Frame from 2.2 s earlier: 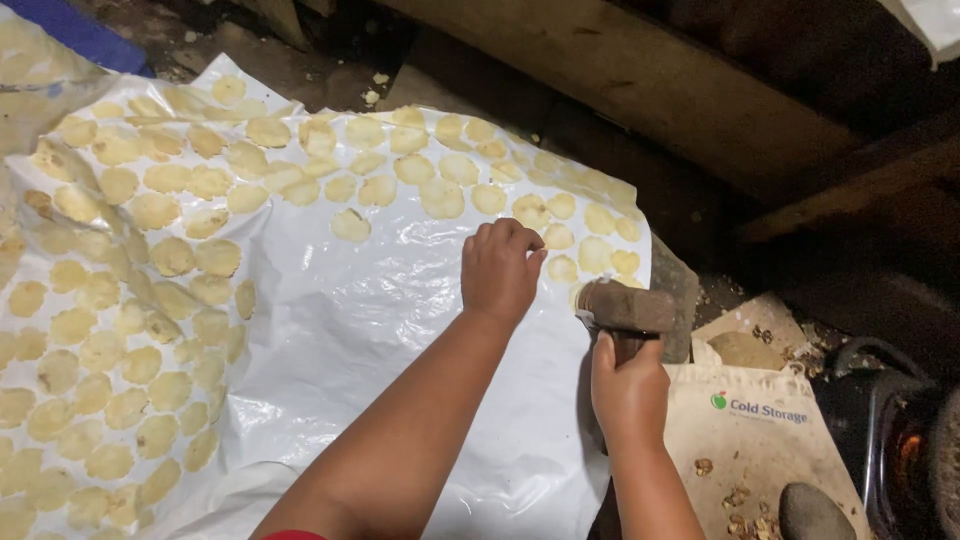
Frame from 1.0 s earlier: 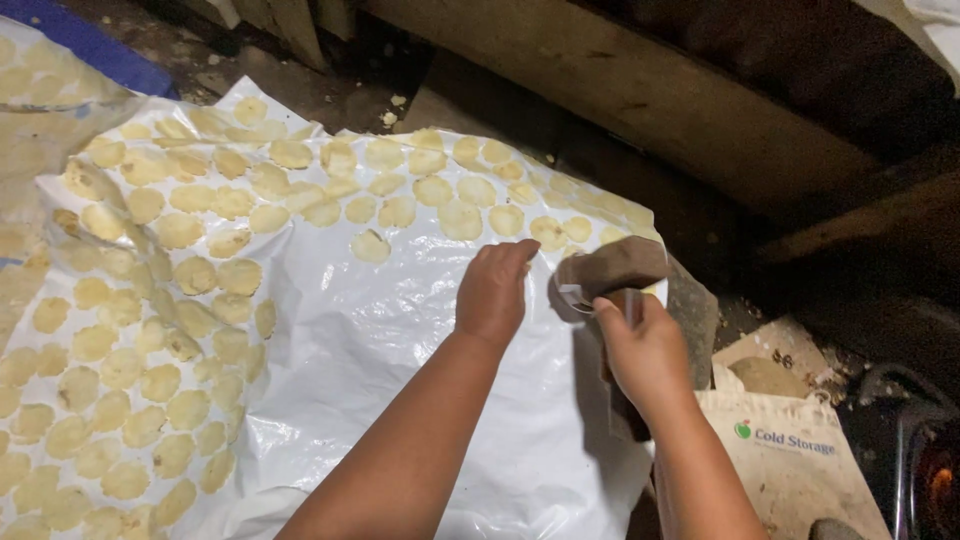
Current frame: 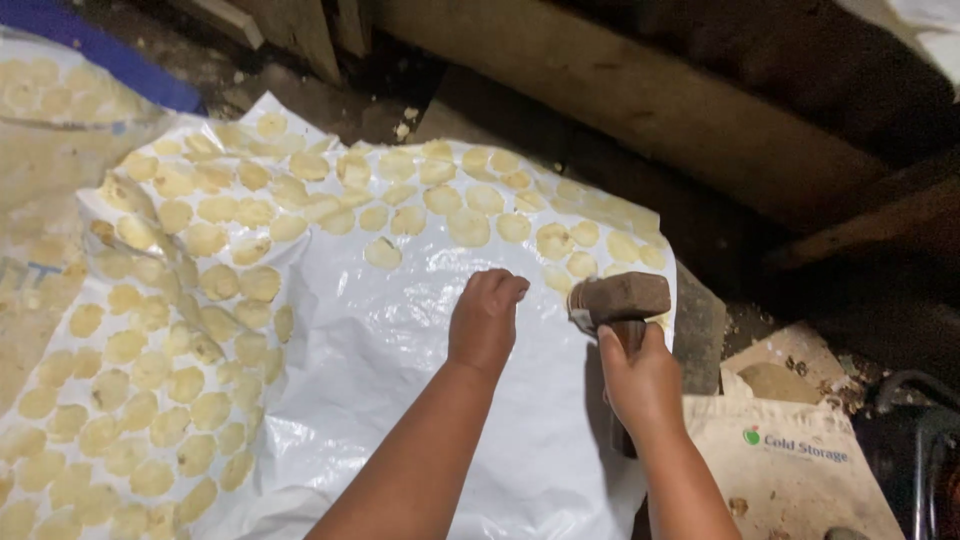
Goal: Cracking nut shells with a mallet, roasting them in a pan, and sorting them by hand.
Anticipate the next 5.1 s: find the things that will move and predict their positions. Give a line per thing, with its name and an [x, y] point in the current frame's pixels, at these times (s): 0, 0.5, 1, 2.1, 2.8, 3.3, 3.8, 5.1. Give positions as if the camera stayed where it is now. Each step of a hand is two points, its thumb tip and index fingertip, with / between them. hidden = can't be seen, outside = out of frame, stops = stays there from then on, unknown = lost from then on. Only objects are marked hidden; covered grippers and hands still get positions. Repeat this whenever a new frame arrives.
mallet with dark handle: [621, 321] [648, 246] [603, 243] [579, 317] stops
left hand: [517, 288]/[526, 281] [529, 275]/[530, 237] [503, 285]/[514, 263] [473, 290]/[488, 276] [501, 312]/[501, 296] unknown
right hand: [608, 325]/[631, 337] [617, 271]/[626, 279] [583, 261]/[620, 262] [672, 438]/[694, 423] outside outside outside outside

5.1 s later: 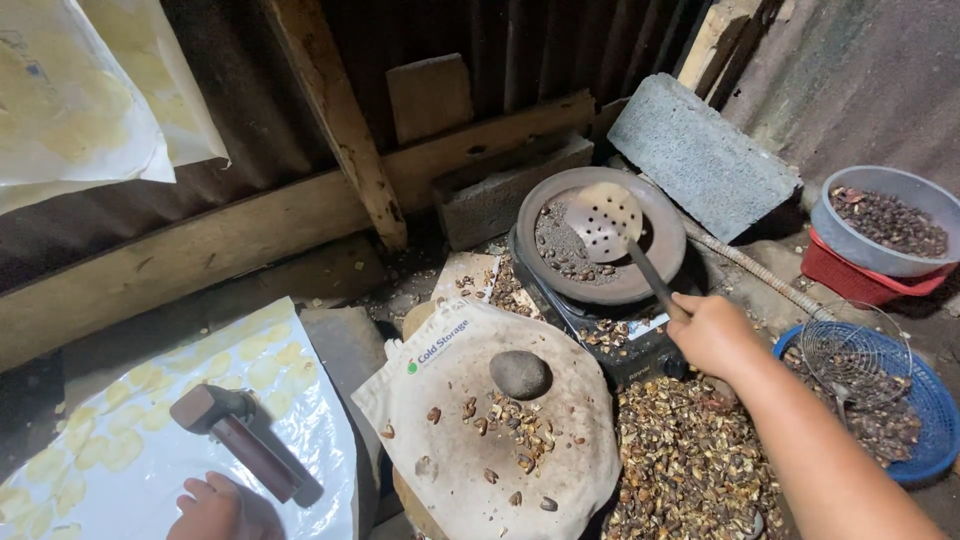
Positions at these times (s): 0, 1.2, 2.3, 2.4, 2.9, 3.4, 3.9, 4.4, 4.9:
long-handled slotted spatula: [642, 262] [650, 269] [638, 282] [645, 281] [650, 284] [637, 290] [629, 286] [598, 286] [618, 270]
left hand: [260, 531]/[217, 485] [267, 534]/[221, 482] [529, 513]/[535, 442] [516, 480]/[515, 419] [481, 430]/[477, 402] [479, 430]/[477, 406] [476, 413]/[472, 394] [453, 301]/[479, 310] [435, 376]/[451, 377]
right hand: [674, 330]/[672, 310] [687, 326]/[688, 308] [702, 314]/[696, 303] [698, 318]/[696, 303] [710, 311]/[703, 305] [699, 314]/[692, 309] [697, 317]/[688, 309] [687, 356]/[675, 323] [655, 297]/[676, 283]

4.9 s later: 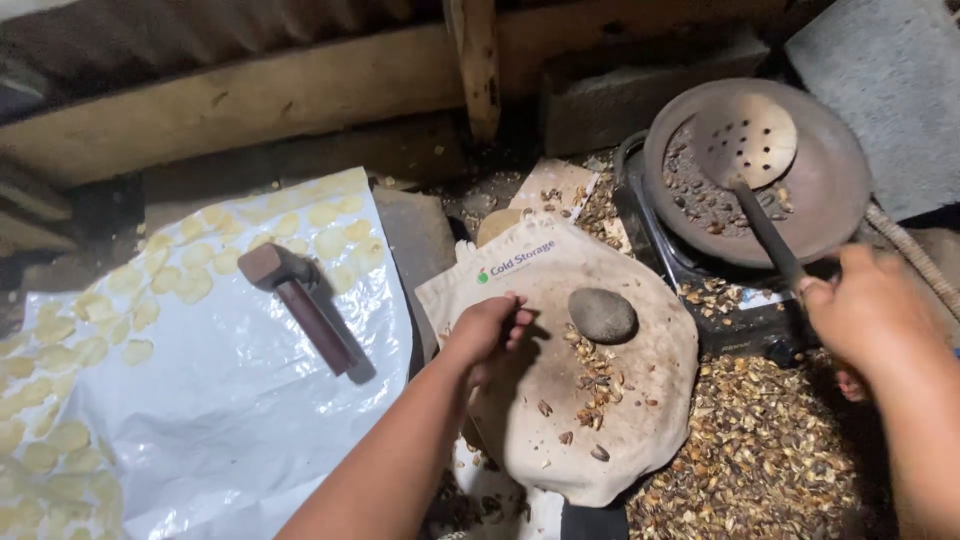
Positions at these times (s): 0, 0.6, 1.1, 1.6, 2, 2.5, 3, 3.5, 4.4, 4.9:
round grey stone: [602, 315] [638, 333] [560, 324] [584, 312] [580, 317] [569, 306] [555, 317] [562, 329] [545, 310] [545, 311]
left hand: [507, 296]/[524, 301] [559, 327]/[568, 320] [546, 326]/[544, 315] [553, 319]/[546, 313] [527, 322]/[528, 310] [520, 323]/[521, 308] [541, 339]/[537, 325] [524, 333]/[521, 326] [509, 333]/[506, 325] [511, 332]/[507, 320]
right hand: [815, 277]/[849, 266] [638, 321]/[635, 305] [558, 343]/[556, 309] [579, 316]/[596, 292] [579, 323]/[592, 294] [565, 311]/[577, 289] [557, 322]/[566, 294] [559, 339]/[572, 309] [540, 314]/[551, 292] [543, 316]/[552, 293]

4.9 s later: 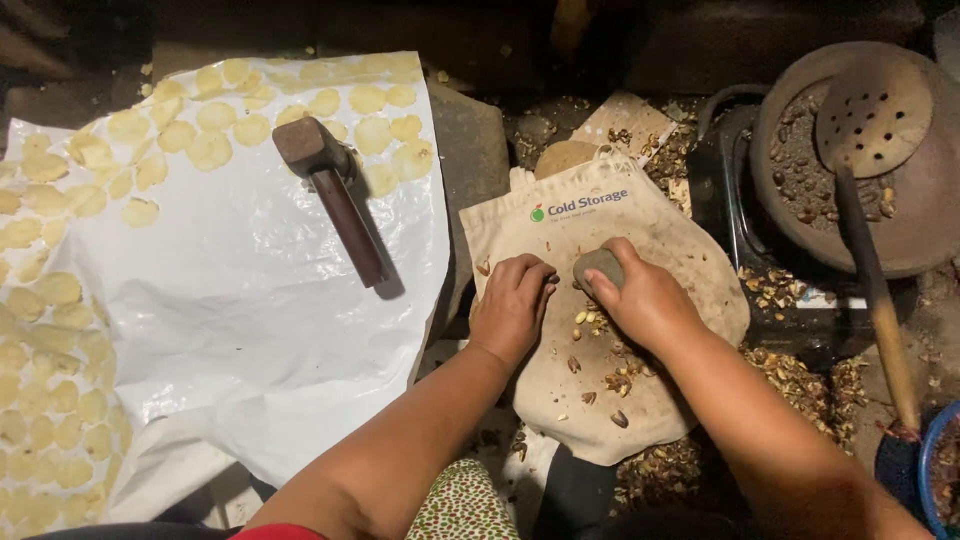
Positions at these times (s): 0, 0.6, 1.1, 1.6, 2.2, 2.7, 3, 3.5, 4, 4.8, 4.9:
round grey stone: [598, 272] [582, 295] [585, 299] [589, 270] [592, 266] [562, 285] [676, 286] [658, 259] [631, 281] [663, 315] [663, 315]
left hand: [554, 288]/[551, 274] [553, 295]/[555, 274] [558, 294]/[557, 285] [533, 301]/[533, 280] [521, 284]/[520, 277] [507, 283]/[517, 268] [590, 282]/[590, 271] [605, 303]/[589, 251] [608, 316]/[604, 266] [558, 324]/[569, 312] [557, 320]/[567, 312]
right hand: [593, 277]/[605, 252] [575, 314]/[583, 276] [583, 311]/[587, 278] [582, 283]/[594, 245] [585, 271]/[601, 248] [558, 293]/[559, 264] [663, 295]/[687, 263] [652, 269]/[673, 236] [620, 289]/[640, 265] [593, 334]/[590, 331] [594, 335]/[597, 329]

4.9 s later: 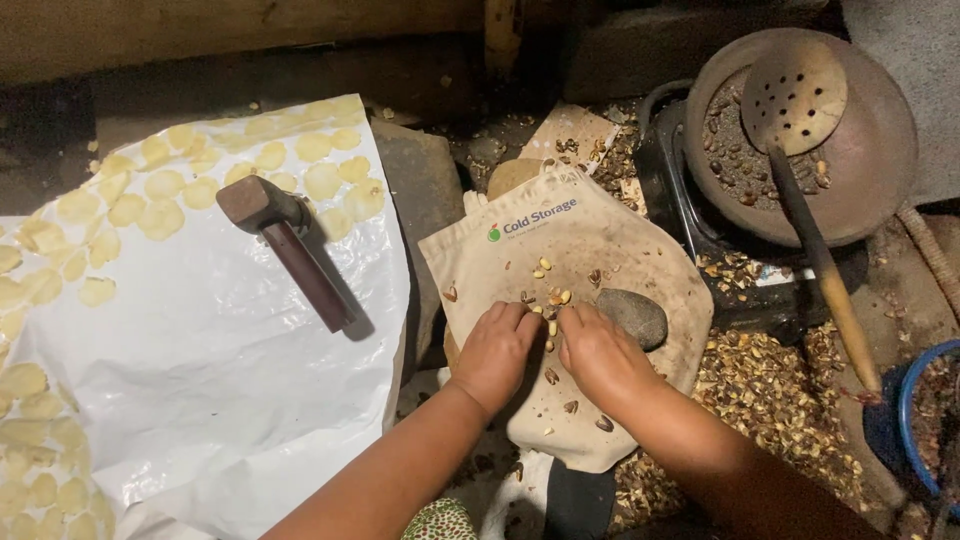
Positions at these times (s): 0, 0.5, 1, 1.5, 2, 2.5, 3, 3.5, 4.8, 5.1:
mallet with dark handle: [279, 237] [279, 237] [279, 237] [279, 237] [279, 237] [279, 237] [279, 237] [279, 237] [257, 228] [269, 210]
handful of pale nut kernels: [550, 293] [550, 293] [550, 293] [550, 293] [566, 268] [509, 331] [445, 402] [50, 292] hidden hidden
left hand: [528, 332]/[537, 322] [520, 292]/[530, 305] [517, 306]/[524, 313] [509, 300]/[511, 327] [543, 318]/[535, 307] [499, 300]/[508, 316] [460, 319]/[479, 316] [102, 208]/[154, 211] [190, 238]/[192, 239] [189, 244]/[196, 249]
right hand: [568, 342]/[570, 335] [581, 324]/[568, 317] [581, 301]/[578, 279] [573, 287]/[566, 283] [562, 278]/[555, 274] [550, 268]/[553, 264] [472, 350]/[459, 324] [325, 259]/[348, 243] [237, 253]/[278, 234] [234, 244]/[278, 218]

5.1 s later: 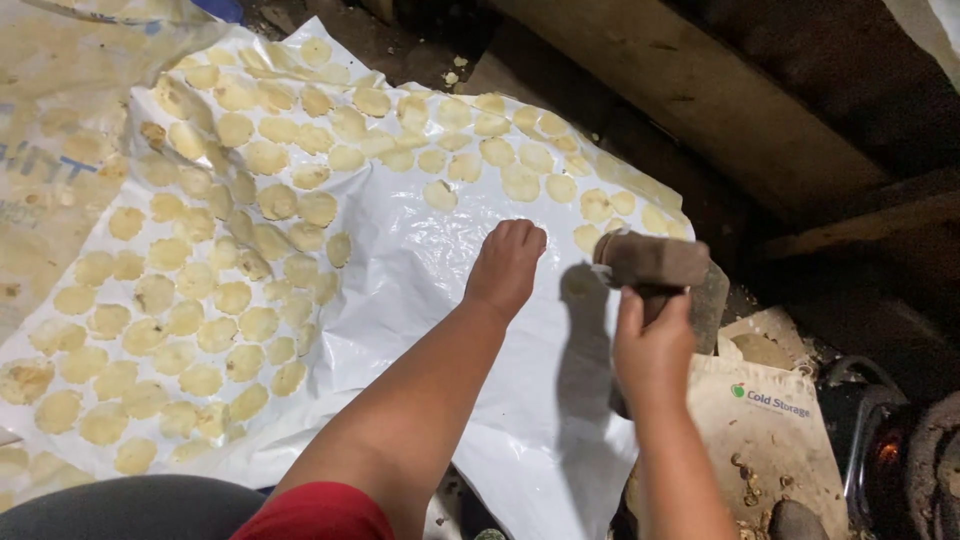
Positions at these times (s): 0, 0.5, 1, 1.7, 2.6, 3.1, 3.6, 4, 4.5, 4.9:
mallet with dark handle: [653, 285] [602, 293] [628, 270] [612, 274] [773, 226] [653, 219] [615, 261] [782, 167] [659, 206] [628, 205]
left hand: [539, 243]/[537, 248] [522, 241]/[523, 238] [558, 242]/[549, 243] [517, 265]/[517, 255] [564, 254]/[561, 251] [531, 242]/[533, 232] [535, 226]/[541, 221] [570, 225]/[563, 220] [542, 224]/[554, 211] [553, 204]/[556, 183]
right hand: [621, 292]/[652, 294] [587, 304]/[613, 306] [602, 283]/[628, 295] [588, 279]/[614, 289] [729, 236]/[750, 228] [643, 224]/[656, 248] [597, 276]/[625, 281] [738, 185]/[758, 181] [626, 214]/[643, 235] [603, 226]/[636, 227]

